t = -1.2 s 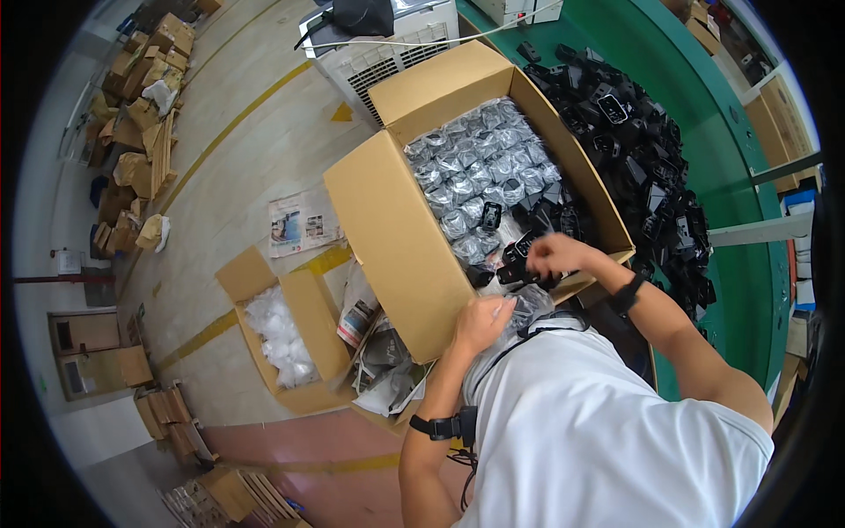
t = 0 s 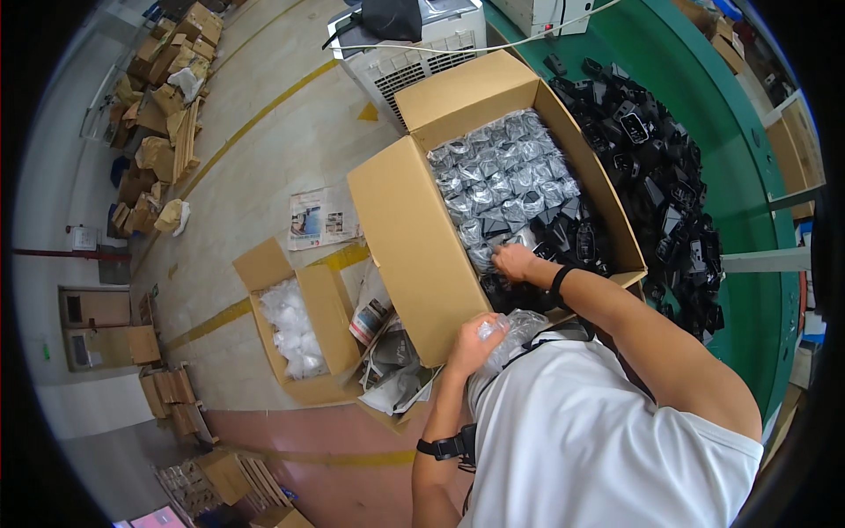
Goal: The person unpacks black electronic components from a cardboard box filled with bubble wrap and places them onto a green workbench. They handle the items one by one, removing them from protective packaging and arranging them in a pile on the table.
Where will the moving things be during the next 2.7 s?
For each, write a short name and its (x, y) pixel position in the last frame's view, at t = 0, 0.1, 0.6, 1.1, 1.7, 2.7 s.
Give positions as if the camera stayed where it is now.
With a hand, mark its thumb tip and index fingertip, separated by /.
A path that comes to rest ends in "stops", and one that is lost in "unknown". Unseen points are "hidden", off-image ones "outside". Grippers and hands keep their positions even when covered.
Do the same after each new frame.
bunch of clear plastic bags: (512, 333) (500, 319) (518, 302) (517, 289) (470, 307) (496, 357)
black component in clear bag: (485, 255) (486, 255) (526, 260) hidden hidden hidden
left hand: (504, 330)/(498, 329) (495, 326)/(487, 321) (535, 307)/(514, 292) (533, 293)/(524, 270) (469, 289)/(457, 279) (488, 351)/(496, 333)
right hand: (501, 272)/(500, 261) (503, 263)/(509, 260) (539, 260)/(541, 271) (532, 285)/(533, 292) (507, 281)/(509, 277) (494, 246)/(491, 240)

